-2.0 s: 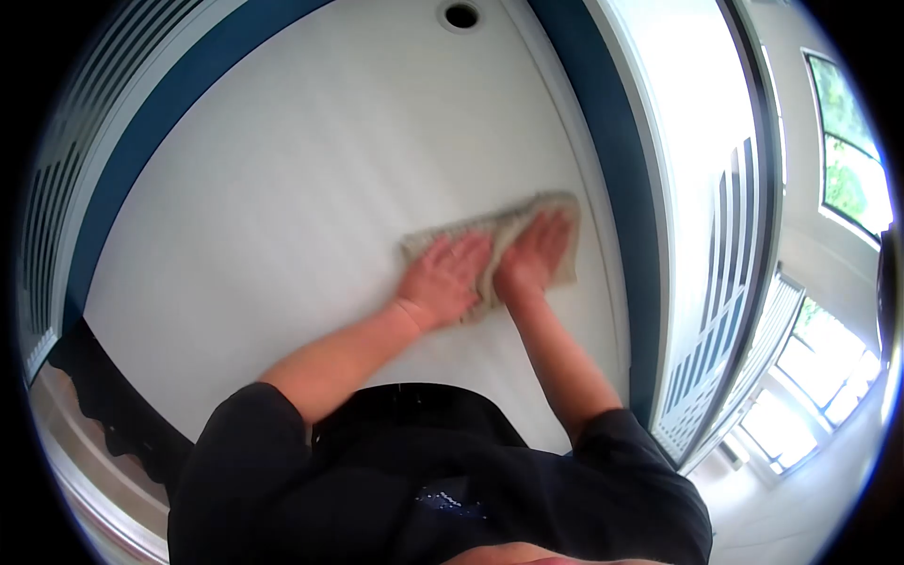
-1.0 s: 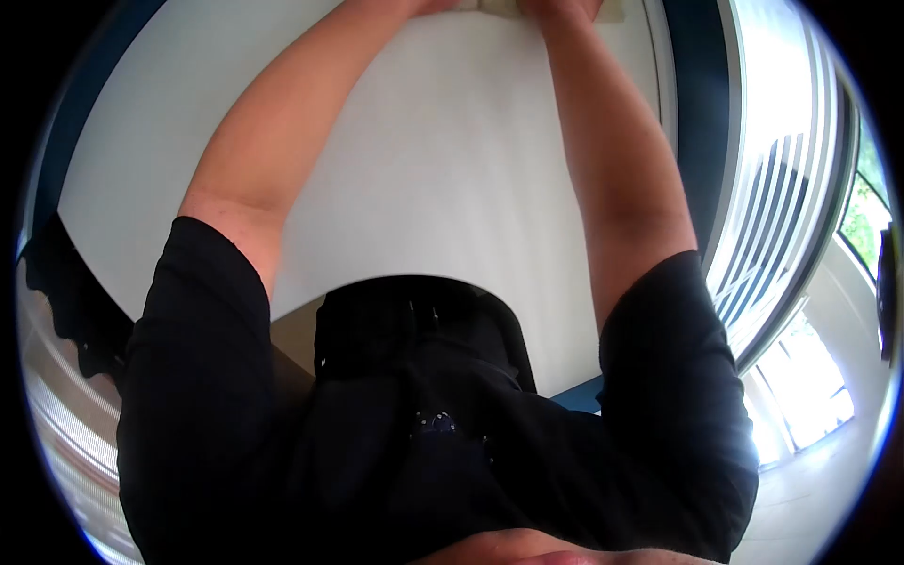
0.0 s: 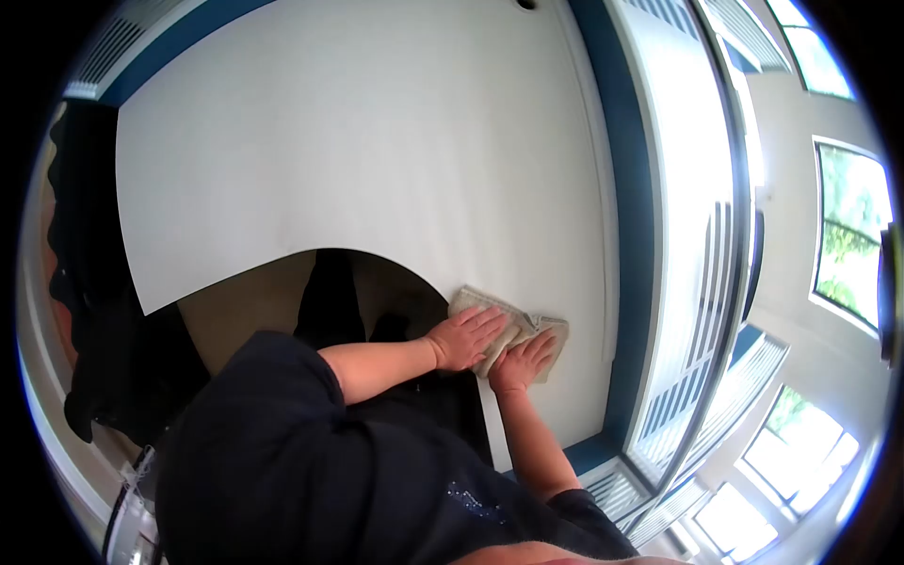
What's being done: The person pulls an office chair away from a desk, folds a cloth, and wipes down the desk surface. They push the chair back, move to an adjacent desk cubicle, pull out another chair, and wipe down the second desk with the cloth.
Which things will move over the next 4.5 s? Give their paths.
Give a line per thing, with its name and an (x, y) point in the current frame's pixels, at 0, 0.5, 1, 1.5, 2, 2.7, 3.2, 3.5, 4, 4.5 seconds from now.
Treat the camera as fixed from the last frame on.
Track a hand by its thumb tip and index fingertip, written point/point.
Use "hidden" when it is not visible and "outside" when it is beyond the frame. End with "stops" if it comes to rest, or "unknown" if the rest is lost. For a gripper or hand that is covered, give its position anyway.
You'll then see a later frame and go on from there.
beige cleaning cloth: (508, 333) (81, 249) (64, 164) (79, 228) (93, 255) (98, 217) (92, 255) (99, 308) (98, 282) (100, 254)
left hand: (484, 355)/(500, 324) (65, 266)/(67, 242) (58, 175)/(62, 152) (76, 243)/(74, 221) (89, 267)/(84, 247) (86, 225)/(89, 205) (83, 268)/(82, 247) (88, 317)/(86, 298) (95, 294)/(85, 273) (93, 262)/(89, 243)
right hand: (502, 347)/(534, 331) (92, 254)/(93, 234) (71, 155)/(72, 135) (76, 234)/(76, 213) (92, 262)/(92, 244) (100, 218)/(105, 196) (88, 263)/(91, 239) (95, 330)/(97, 307) (97, 294)/(97, 267) (102, 259)/(101, 234)

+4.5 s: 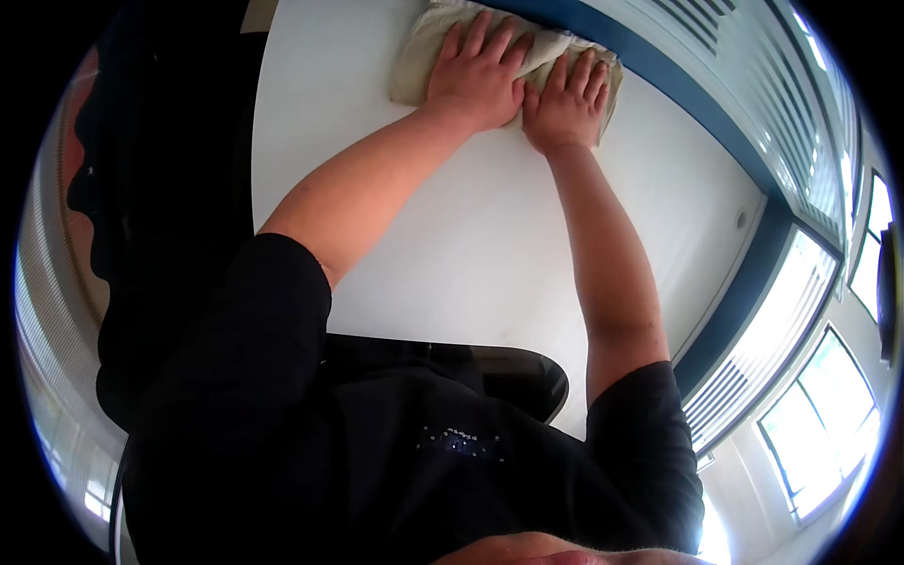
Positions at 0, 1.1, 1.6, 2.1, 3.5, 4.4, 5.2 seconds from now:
beige cleaning cloth: (516, 68) (438, 203) (392, 146) (338, 127) (369, 220) stops
black office chair with headrest: (219, 120) (219, 120) (219, 120) (219, 120) (219, 120) (197, 250) (197, 254)
left hand: (518, 76)/(526, 35) (422, 207)/(415, 172) (384, 148)/(378, 116) (321, 99)/(313, 67) (134, 375)/(126, 369) (169, 376)/(167, 369) (179, 350)/(166, 343)
right hand: (527, 84)/(566, 51) (448, 227)/(478, 189) (415, 161)/(441, 121) (352, 105)/(375, 59) (379, 306)/(393, 301) (241, 339)/(242, 327) (242, 362)/(235, 349)

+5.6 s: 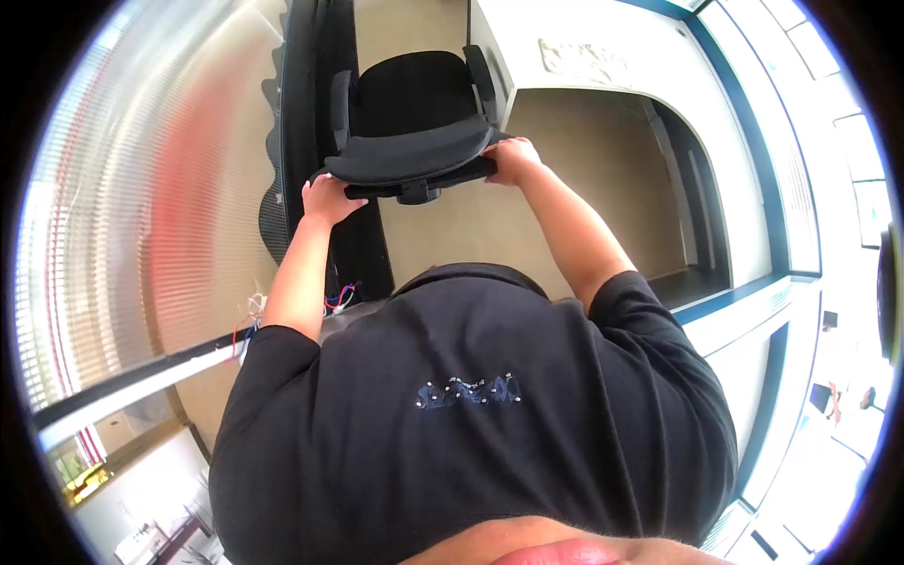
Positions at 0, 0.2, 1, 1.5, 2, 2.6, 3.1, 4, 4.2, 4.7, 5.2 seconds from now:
black office chair with headrest: (415, 130) (425, 144) (463, 222) (481, 242) (477, 253) (489, 272) (501, 276) (562, 220) (568, 202) (632, 176) (660, 201)
left hand: (362, 204)/(352, 182) (385, 231)/(372, 207) (437, 342)/(428, 314) (458, 372)/(454, 342) (431, 385)/(429, 356) (438, 406)/(432, 390) (406, 377)/(415, 360) (476, 224)/(489, 190) (502, 209)/(519, 177) (541, 158)/(554, 126) (431, 133)/(431, 129)
right hand: (490, 183)/(480, 159) (517, 200)/(506, 175) (558, 317)/(551, 282) (574, 333)/(568, 300) (538, 359)/(534, 327) (547, 400)/(547, 369) (516, 422)/(524, 392) (555, 368)/(559, 350) (593, 359)/(594, 324) (626, 171)/(643, 154) (706, 172)/(701, 198)

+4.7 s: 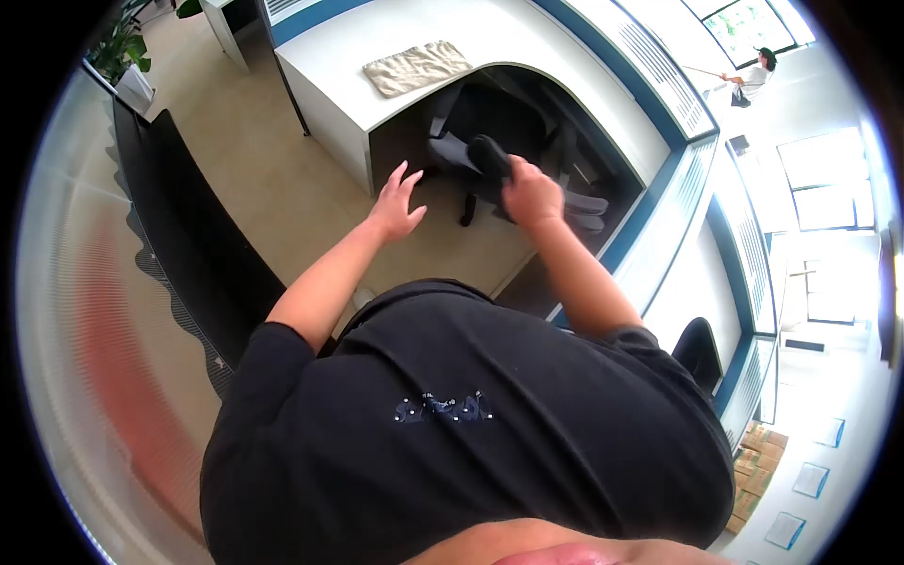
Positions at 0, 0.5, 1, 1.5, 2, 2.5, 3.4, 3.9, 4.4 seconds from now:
beige cleaning cloth: (417, 68) (417, 68) (417, 68) (412, 83) outside outside outside outside outside
black office chair with headrest: (506, 153) (530, 140) (539, 144) stops
left hand: (422, 211)/(418, 173) (311, 231)/(308, 224) (233, 214)/(232, 215) (196, 235)/(199, 243) (184, 116)/(187, 119) (165, 103)/(167, 107) outside outside outside
right hand: (505, 181)/(514, 155) (577, 130)/(582, 153) (405, 103)/(408, 90) (415, 70)/(424, 71) outside unknown

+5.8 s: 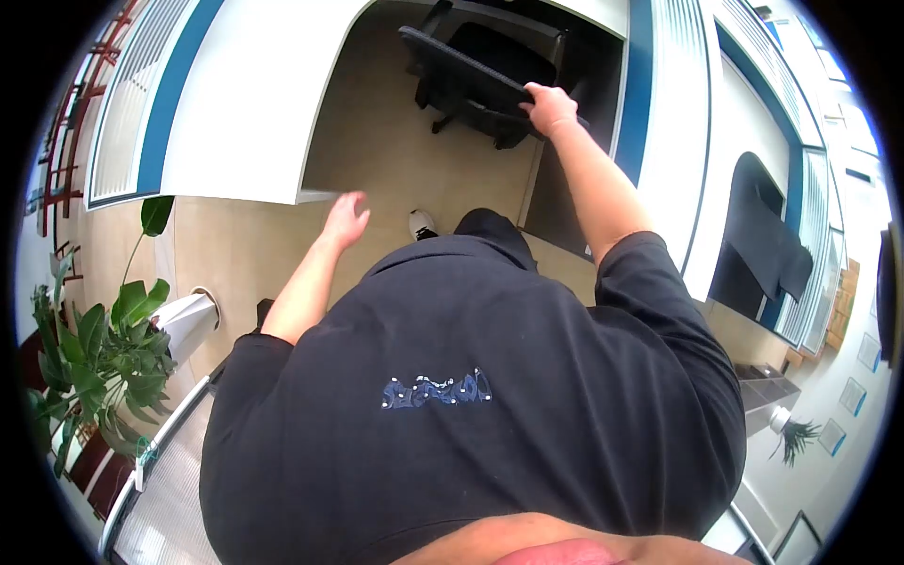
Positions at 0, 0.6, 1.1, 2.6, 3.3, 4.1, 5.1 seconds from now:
black mesh-back office chair: (483, 78) (470, 155) (466, 225) (425, 284) (393, 281) hidden hidden
left hand: (367, 208)/(362, 193) (410, 190)/(417, 185) (436, 312)/(438, 306) (451, 365)/(439, 356) (455, 315)/(442, 306) (416, 142)/(413, 146) (456, 4)/(451, 6)
right hand: (521, 104)/(526, 94) (518, 241)/(516, 210) (535, 315)/(526, 300) (496, 301)/(473, 292) (529, 169)/(525, 161) (546, 84)/(549, 89) (542, 4)/(537, 8)

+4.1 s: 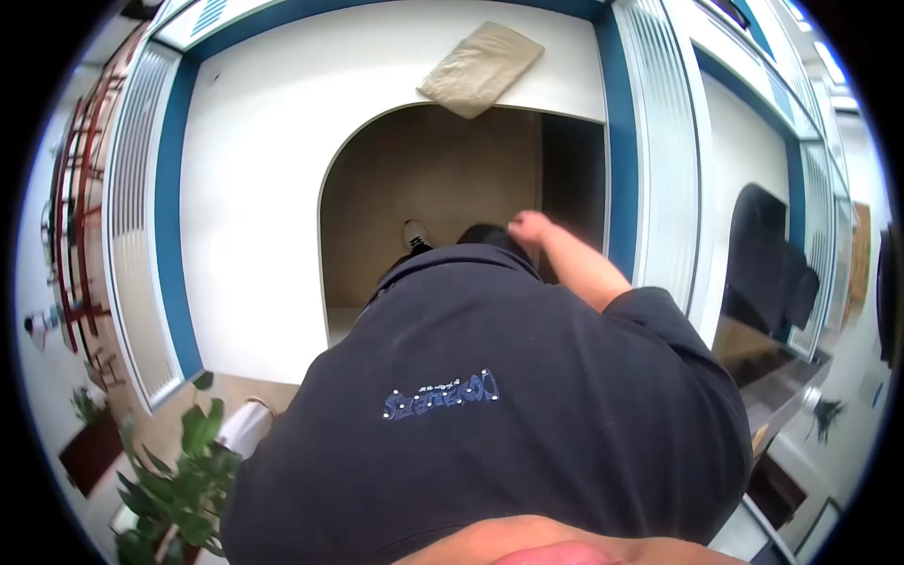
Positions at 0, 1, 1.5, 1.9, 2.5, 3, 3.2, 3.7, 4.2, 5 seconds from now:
beige cleaning cloth: (480, 69) (499, 56) (506, 53) (516, 78) (453, 28) (467, 28) (478, 29) (554, 2) (552, 15) (539, 67)
left hand: (370, 340)/(370, 337) (372, 146)/(369, 146) (533, 56)/(543, 63) (468, 54)/(469, 47) (406, 18)/outside (437, 47)/(445, 26) (455, 55)/(473, 43) (542, 25)/(554, 12) (552, 23)/(557, 10) (542, 103)/(560, 87)
right hand: (506, 226)/(512, 223) (489, 98)/(484, 103) (487, 104)/(482, 104) (540, 120)/(544, 112) (518, 38)/(523, 25) (466, 64)/(483, 51) (469, 57)/(494, 43) (553, 28)/(568, 16) (558, 27)/(575, 14) (561, 102)/(588, 85)

